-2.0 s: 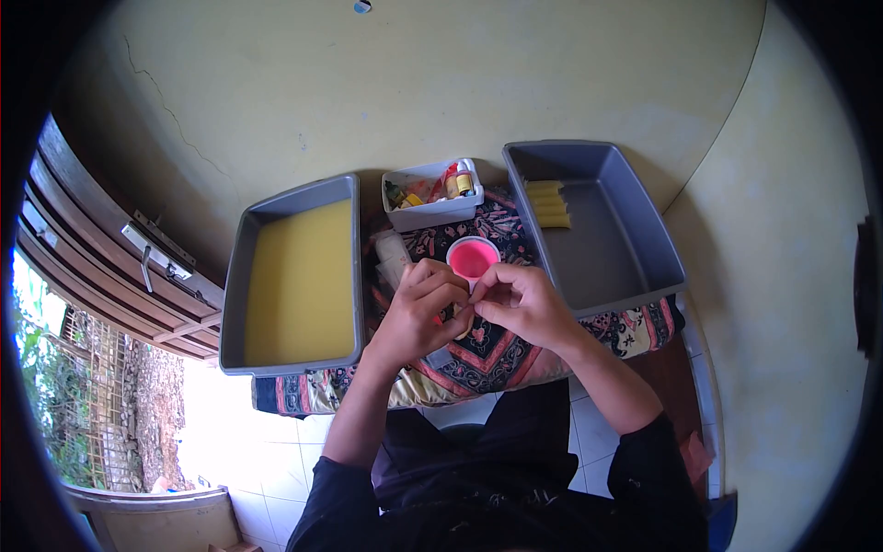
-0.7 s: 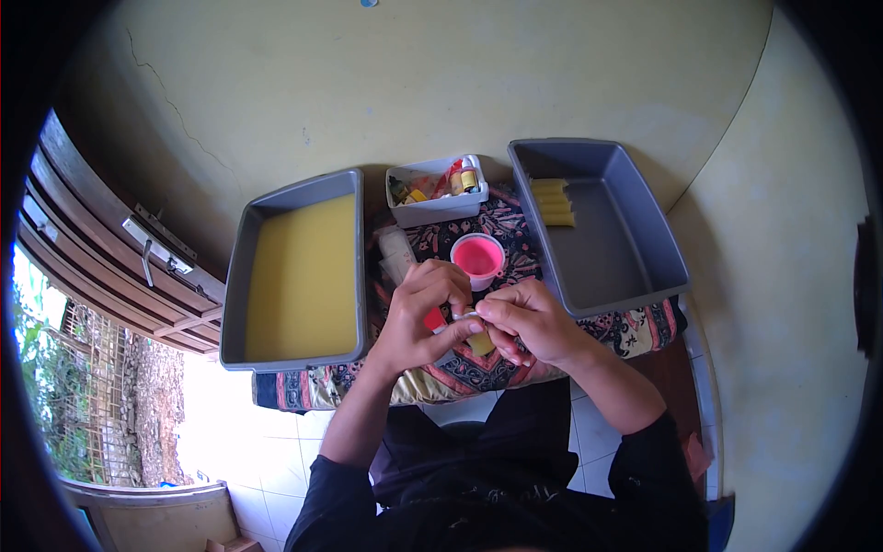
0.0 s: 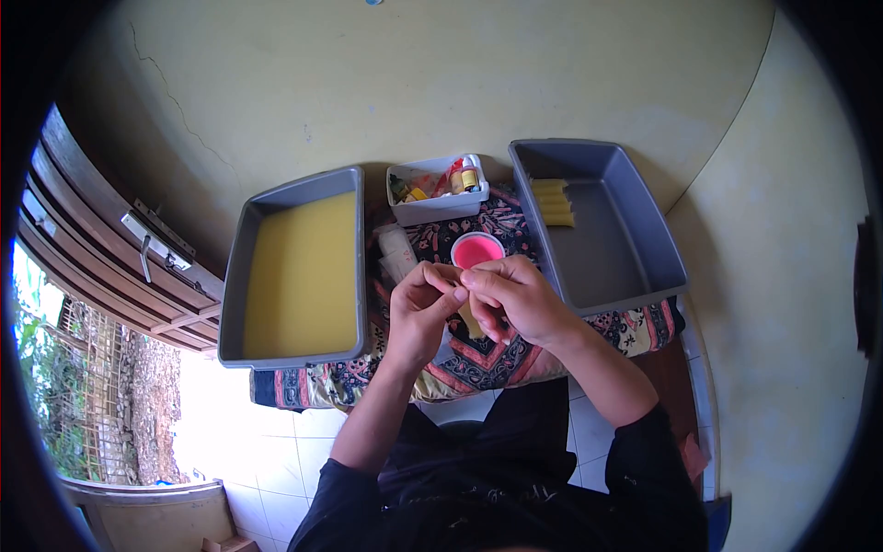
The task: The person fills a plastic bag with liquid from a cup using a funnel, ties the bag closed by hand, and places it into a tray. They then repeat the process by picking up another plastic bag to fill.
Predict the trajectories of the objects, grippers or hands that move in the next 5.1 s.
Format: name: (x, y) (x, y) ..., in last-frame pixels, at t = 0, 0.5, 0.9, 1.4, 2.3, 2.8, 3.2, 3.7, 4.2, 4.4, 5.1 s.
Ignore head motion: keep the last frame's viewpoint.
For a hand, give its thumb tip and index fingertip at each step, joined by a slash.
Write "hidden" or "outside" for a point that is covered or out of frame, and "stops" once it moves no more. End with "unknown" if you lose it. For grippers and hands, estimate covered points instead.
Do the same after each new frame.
filled yellow plastic tube bag: (470, 320) (466, 327) (470, 314) (464, 313) (476, 310) (509, 265) (567, 253) (579, 230) (560, 221) stops
left hand: (462, 286)/(450, 293) (459, 294)/(464, 291) (464, 293)/(467, 285) (474, 285)/(474, 276) (455, 274)/(462, 269) (459, 258)/(462, 257) (528, 243)/(528, 242) (555, 218)/(550, 210) (537, 208)/(541, 209) (532, 211)/(531, 214) (538, 218)/(530, 211)
right hand: (467, 267)/(497, 305) (468, 253)/(485, 293) (468, 239)/(488, 284) (480, 233)/(483, 277) (496, 253)/(484, 258) (551, 261)/(539, 251) (605, 246)/(599, 248) (605, 226)/(599, 221) (584, 212)/(572, 212) (577, 221)/(570, 218) (570, 224)/(576, 207)

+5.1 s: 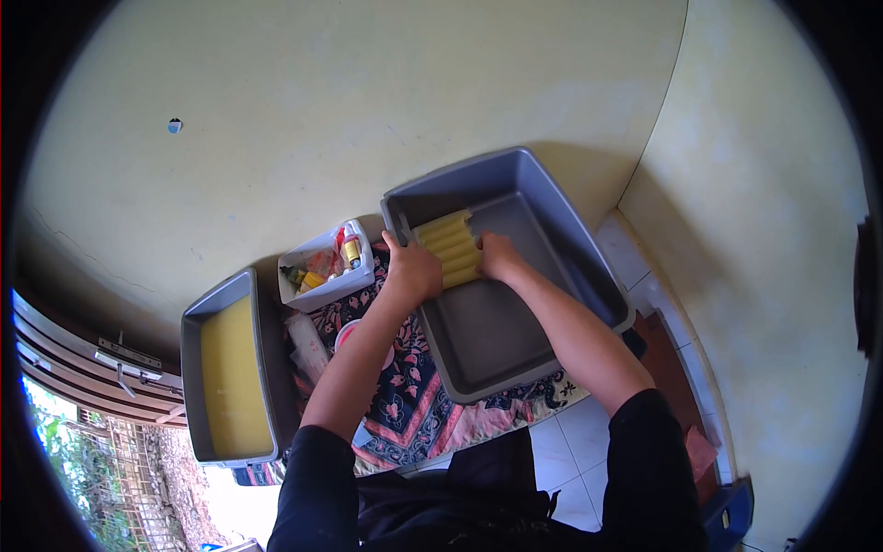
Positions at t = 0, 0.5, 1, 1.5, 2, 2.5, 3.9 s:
pack of plastic sleeves with red label: (309, 348) (309, 348) (309, 348) (309, 348) (320, 376) (320, 374) (310, 377)
left hand: (427, 278)/(420, 270) (426, 270)/(422, 266) (413, 275)/(412, 262) (347, 378)/(348, 366) (329, 437)/(330, 407) (331, 439)/(330, 411) (332, 407)/(337, 400)
right hand: (477, 266)/(482, 241) (483, 256)/(483, 254) (487, 242)/(493, 236) (394, 355)/(392, 348) (357, 438)/(359, 424) (358, 426)/(351, 412) (325, 404)/(323, 391)

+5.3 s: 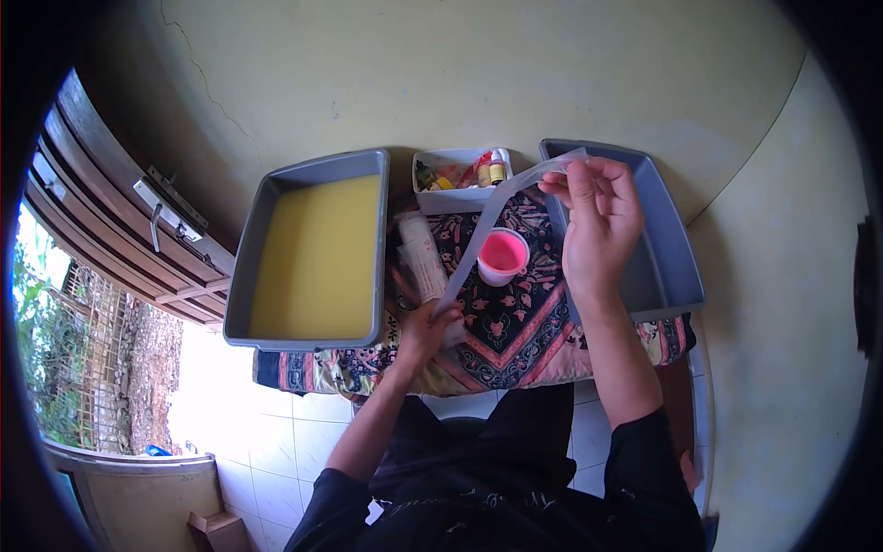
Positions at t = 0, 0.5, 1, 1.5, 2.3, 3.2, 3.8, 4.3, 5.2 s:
empty clear plastic sleeve: (491, 210) (518, 178) (477, 215) (474, 257) (480, 282) (473, 294) (473, 296) (474, 297) (474, 306)
pink funnel: (502, 253) (502, 253) (502, 253) (502, 253) (502, 253) (507, 232) (519, 225) (520, 226) (495, 236)
pack of plastic sleeves with red label: (428, 272) (422, 246) stops
left hand: (455, 310)/(455, 303) (434, 302)/(441, 310) (435, 272)/(424, 260) (442, 270)/(428, 252) (477, 255)/(475, 253) (463, 265)/(461, 263) (471, 265)/(464, 262) (475, 266)/(470, 261) (481, 270)/(478, 256)
right hand: (578, 161)/(575, 160) (639, 162)/(626, 156) (523, 208)/(536, 187) (508, 224)/(511, 207) (498, 251)/(494, 250) (518, 246)/(520, 240) (557, 232)/(547, 227) (555, 231)/(545, 228) (516, 259)/(516, 248)

